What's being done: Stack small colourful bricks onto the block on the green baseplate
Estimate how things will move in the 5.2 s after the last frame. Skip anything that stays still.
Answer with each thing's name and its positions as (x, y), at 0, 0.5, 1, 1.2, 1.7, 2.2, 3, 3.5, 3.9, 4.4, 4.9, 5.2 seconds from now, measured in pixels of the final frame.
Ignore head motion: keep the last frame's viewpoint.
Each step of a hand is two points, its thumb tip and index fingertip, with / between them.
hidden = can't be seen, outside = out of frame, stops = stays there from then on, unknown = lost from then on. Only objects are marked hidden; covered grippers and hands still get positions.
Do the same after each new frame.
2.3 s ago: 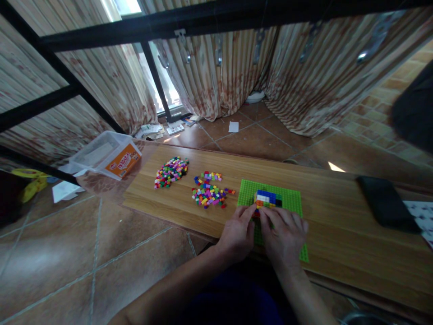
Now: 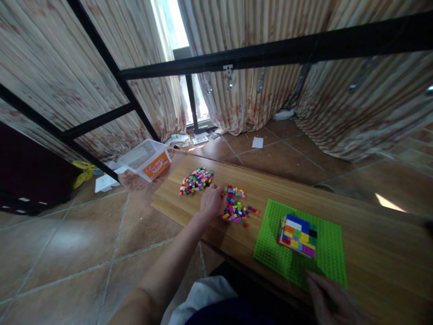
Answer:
small yellow brick: hidden hidden (278, 250) (290, 262) (289, 263) (293, 254) (298, 244) (289, 229) (290, 235) (290, 237) (294, 260) (298, 248)
small blue brick: hidden hidden (272, 244) (283, 257) (282, 258) (280, 253) hidden hidden hidden hidden hidden hidden
left hand: (224, 196)/(224, 195) (221, 198)/(224, 194) (267, 250)/(280, 232) (284, 269)/(292, 245) (289, 267)/(284, 263) (285, 258)/(278, 251) (252, 228)/(252, 230) (243, 211)/(245, 207) (275, 232)/(282, 235) (283, 241)/(289, 246) (296, 261)/(288, 268) (291, 250)/(290, 259)

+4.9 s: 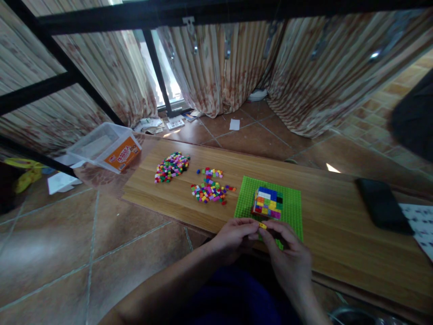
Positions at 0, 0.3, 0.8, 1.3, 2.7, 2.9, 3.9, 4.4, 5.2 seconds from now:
small yellow brick: (262, 226) (267, 215) (259, 201) (259, 206) stops
small blue brick: hidden hidden hidden hidden (238, 223) (240, 223) (255, 231) (259, 237) (265, 206)
left hand: (264, 225)/(258, 233) (261, 217)/(260, 225) (254, 213)/(264, 207) (256, 219)/(260, 207) (233, 203)/(249, 211) (230, 203)/(250, 212) (263, 238)/(257, 225) (263, 245)/(261, 225) (258, 227)/(257, 204)
right hand: (262, 230)/(262, 225) (268, 219)/(264, 213) (260, 211)/(257, 204) (265, 218)/(263, 210) (265, 234)/(261, 225) (254, 235)/(253, 226) (257, 241)/(254, 229) (261, 243)/(255, 233) (268, 211)/(268, 204)

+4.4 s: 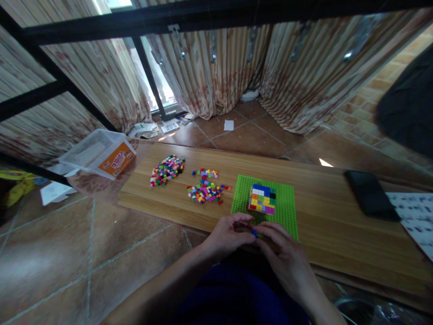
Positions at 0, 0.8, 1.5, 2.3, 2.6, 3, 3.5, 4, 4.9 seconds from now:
small blue brick: (254, 233) (260, 203) (259, 207) hidden hidden hidden (259, 204) stops
small blue brick: (194, 172) (194, 172) (194, 172) (194, 172) (194, 172) (194, 172) (194, 172) (194, 172) (196, 181)
left hand: (258, 241)/(256, 222) (254, 224)/(252, 201) (255, 227)/(252, 202) (252, 222)/(259, 205) (255, 220)/(258, 204) (250, 231)/(257, 207) (200, 199)/(203, 196) (191, 178)/(191, 173) (195, 183)/(195, 182)
right hand: (257, 239)/(251, 230) (262, 208)/(262, 201) (262, 214)/(263, 206) (262, 214)/(262, 206) (262, 214)/(262, 206) (272, 221)/(269, 211) (242, 244)/(240, 236) (240, 256)/(238, 245) (240, 250)/(236, 244)

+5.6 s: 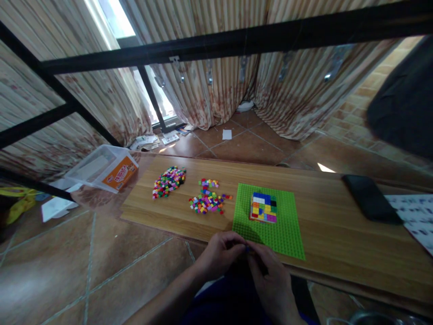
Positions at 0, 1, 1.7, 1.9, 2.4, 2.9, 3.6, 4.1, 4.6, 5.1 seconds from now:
small blue brick: (246, 246) (255, 242) (262, 212) (262, 212) hidden hidden (260, 218) stops
left hand: (246, 248)/(249, 249) (258, 243)/(253, 234) (249, 226)/(255, 209) (251, 227)/(257, 209) (253, 230)/(264, 213) (255, 227)/(263, 212) (229, 226)/(234, 210) (202, 216)/(207, 212) (212, 213)/(215, 209) (211, 212)/(214, 213)
right hand: (250, 257)/(245, 245) (257, 249)/(254, 240) (268, 217)/(266, 210) (266, 217)/(266, 210) (268, 220)/(266, 211) (268, 223)/(266, 214) (260, 243)/(257, 234) (239, 249)/(235, 242) (234, 244)/(229, 238) (235, 246)/(232, 239)

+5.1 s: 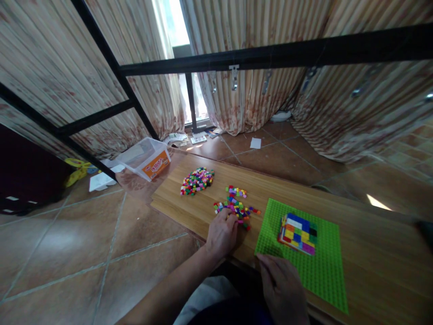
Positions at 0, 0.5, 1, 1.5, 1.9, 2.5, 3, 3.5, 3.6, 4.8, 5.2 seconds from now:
magenta brick: hidden hidden hidden hidden (245, 232) (300, 262) (250, 246) (242, 232) stops
magenta brick: hidden hidden hidden hidden hidden hidden (233, 219) (230, 230) stops
left hand: (237, 221)/(239, 223) (231, 211)/(234, 208) (233, 209)/(234, 210) (233, 208)/(233, 209) (233, 207)/(234, 208) (231, 207)/(236, 208) (225, 227)/(231, 225) (225, 226)/(229, 218) (215, 223)/(220, 213) (225, 204)/(232, 198) (243, 217)/(245, 221)
right hand: (260, 265)/(256, 257) (261, 269)/(256, 260) (255, 246)/(248, 239) (242, 220)/(239, 223) (250, 235)/(246, 236) (302, 270)/(297, 258) (256, 252)/(249, 244) (251, 239)/(249, 233) (248, 238)/(246, 232) (240, 220)/(236, 218) (246, 219)/(242, 218)

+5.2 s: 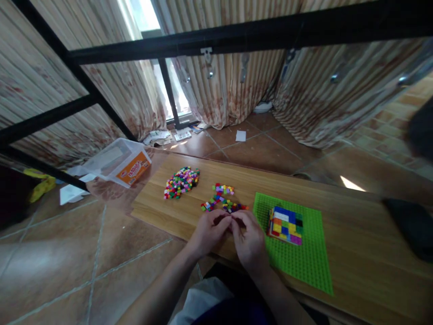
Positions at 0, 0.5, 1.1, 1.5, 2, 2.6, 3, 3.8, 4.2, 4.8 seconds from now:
small lavender brick: (230, 215) (226, 222) (209, 215) (206, 215) (204, 217) (205, 218) (246, 233) hidden hidden hidden
small lavender brick: hidden hidden hidden hidden (222, 200) (233, 219) (290, 251) (292, 226) (292, 232) hidden
left hand: (231, 217)/(233, 221) (228, 220)/(229, 222) (212, 216)/(211, 218) (209, 218)/(210, 216) (206, 218)/(208, 216) (208, 220)/(208, 218) (253, 240)/(249, 234) (276, 245)/(287, 231) (275, 245)/(284, 230) (281, 253)/(291, 233)
right hand: (234, 219)/(230, 218) (230, 227)/(225, 223) (234, 224)/(231, 223) (229, 220)/(225, 218) (224, 201)/(223, 199) (237, 222)/(231, 217) (293, 253)/(287, 244) (293, 237)/(287, 225) (301, 243)/(297, 232) (296, 245)/(292, 234)

